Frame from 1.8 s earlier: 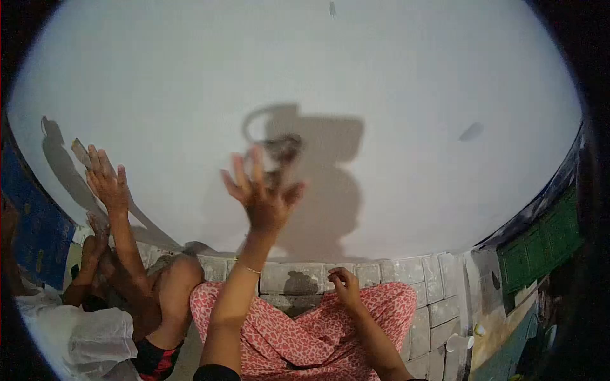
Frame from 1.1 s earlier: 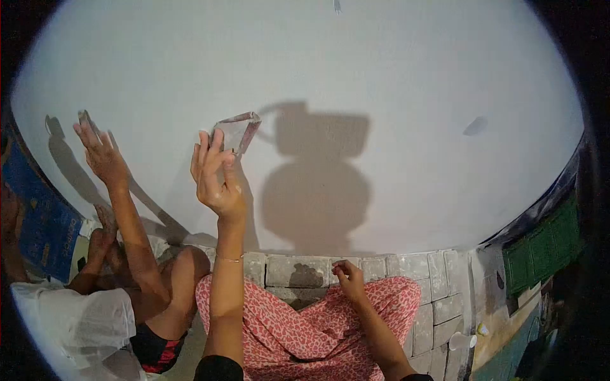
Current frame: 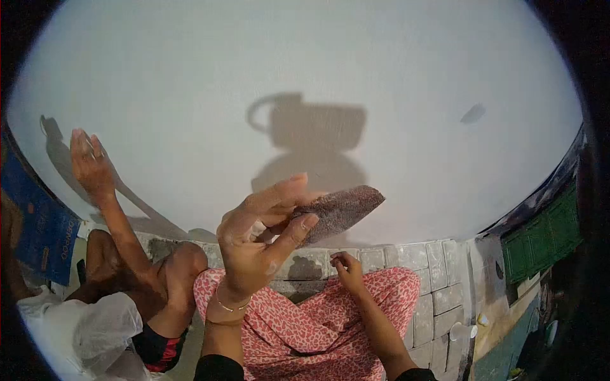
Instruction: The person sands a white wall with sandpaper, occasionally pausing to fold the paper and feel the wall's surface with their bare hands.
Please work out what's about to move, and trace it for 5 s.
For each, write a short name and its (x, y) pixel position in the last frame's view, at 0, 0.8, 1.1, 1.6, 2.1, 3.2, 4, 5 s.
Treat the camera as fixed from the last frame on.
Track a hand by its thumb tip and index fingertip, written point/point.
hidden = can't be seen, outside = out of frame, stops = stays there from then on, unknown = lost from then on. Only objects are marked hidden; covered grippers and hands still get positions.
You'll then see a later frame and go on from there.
folded brown sandpaper: (338, 211) (336, 205) (330, 221) (337, 244) (344, 254) (337, 269) (331, 280) (496, 154)
left hand: (311, 218)/(298, 177) (302, 215)/(294, 172) (304, 218)/(296, 164) (323, 251)/(306, 168) (314, 256)/(295, 180) (300, 254)/(246, 180) (302, 269)/(266, 241) (307, 175)/(275, 135)
right hand: (337, 260)/(334, 257) (337, 260)/(334, 257) (344, 246)/(339, 240) (356, 246)/(365, 235) (362, 257)/(384, 235) (358, 266)/(382, 249) (351, 283)/(369, 275) (454, 192)/(474, 172)

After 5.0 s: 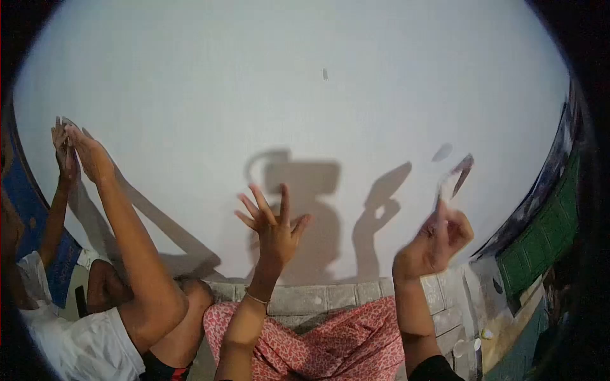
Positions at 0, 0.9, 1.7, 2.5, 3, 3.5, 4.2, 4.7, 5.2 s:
folded brown sandpaper: (454, 183) (365, 139) (365, 140) (364, 139) (363, 139) (364, 140) (384, 98) (315, 193) (391, 145)
right hand: (425, 217)/(436, 200) (340, 180)/(351, 148) (340, 181)/(351, 149) unknown

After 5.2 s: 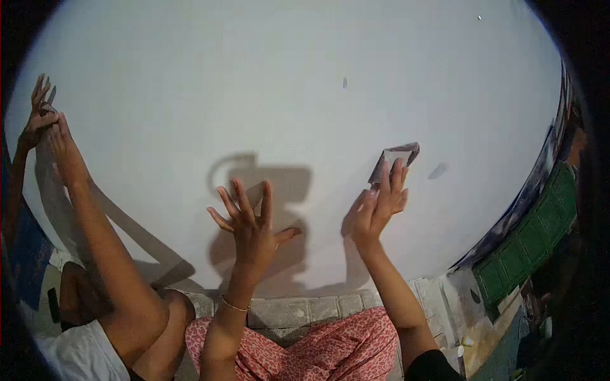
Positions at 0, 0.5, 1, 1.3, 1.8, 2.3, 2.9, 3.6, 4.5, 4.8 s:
folded brown sandpaper: (395, 161) (447, 159) (328, 152) (374, 104) (370, 116) (367, 126) hidden hidden hidden (363, 135)
right hand: (347, 196)/(364, 166) (415, 170)/(440, 160) (335, 196)/(327, 164) (347, 151)/(360, 115) (345, 163)/(355, 126) (344, 169)/(352, 135) unknown

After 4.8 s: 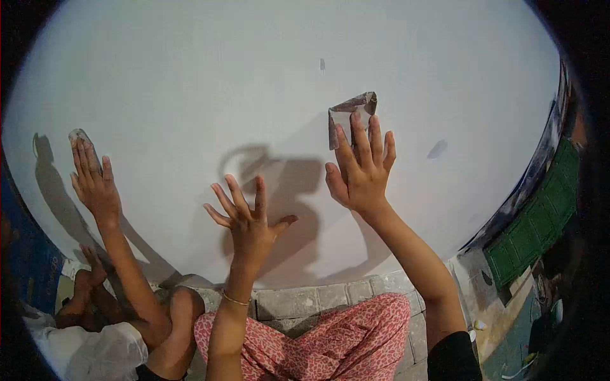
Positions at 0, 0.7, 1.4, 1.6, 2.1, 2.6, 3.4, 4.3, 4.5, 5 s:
folded brown sandpaper: (351, 116) (350, 117) (350, 119) (351, 121) (324, 150) (400, 87) (313, 168) (312, 176) (311, 178) (322, 140)

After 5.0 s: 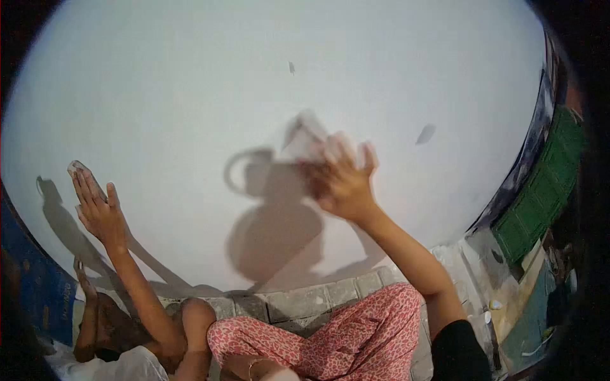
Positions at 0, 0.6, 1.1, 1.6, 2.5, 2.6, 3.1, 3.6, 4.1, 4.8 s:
folded brown sandpaper: (305, 141) (268, 147) (252, 169) (205, 157) (254, 171) (216, 176) (248, 187) (264, 237) (268, 246) (272, 250)
left hand: (106, 182)/(84, 168) (300, 222)/(263, 189) (301, 211)/(256, 188) (261, 164)/(223, 137) (282, 195)/(271, 164) (264, 189)/(242, 163) (271, 209)/(263, 197) (229, 222)/(242, 226) (235, 222)/(246, 226) (240, 224)/(245, 227)
right hand: (314, 186)/(302, 160) (295, 184)/(277, 162) (285, 205)/(265, 189) (339, 288)/(333, 281) (330, 286)/(329, 283) stops

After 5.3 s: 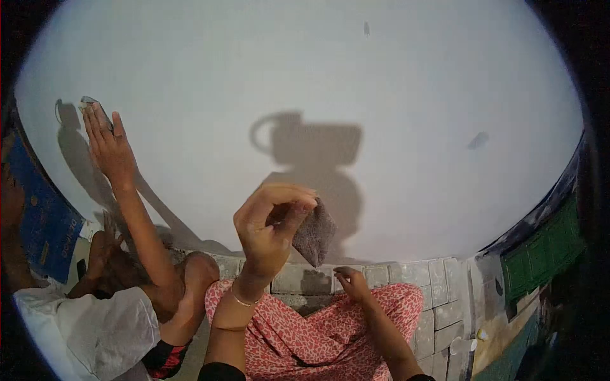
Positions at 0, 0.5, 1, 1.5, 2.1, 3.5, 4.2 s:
folded brown sandpaper: (315, 231) (333, 249) (338, 242) (339, 249) (430, 179) (327, 125) (379, 52)
left hand: (311, 200)/(306, 197) (347, 221)/(336, 216) (343, 216)/(323, 216) (346, 225)/(309, 221) (331, 198)/(301, 156) (324, 196)/(275, 154) (327, 199)/(273, 156)
right hand: (338, 275)/(335, 269) (339, 264)/(343, 255) (347, 253)/(352, 238) (337, 259)/(339, 233) (419, 182)/(430, 159) (337, 167)/(319, 130) (375, 101)/(372, 54)

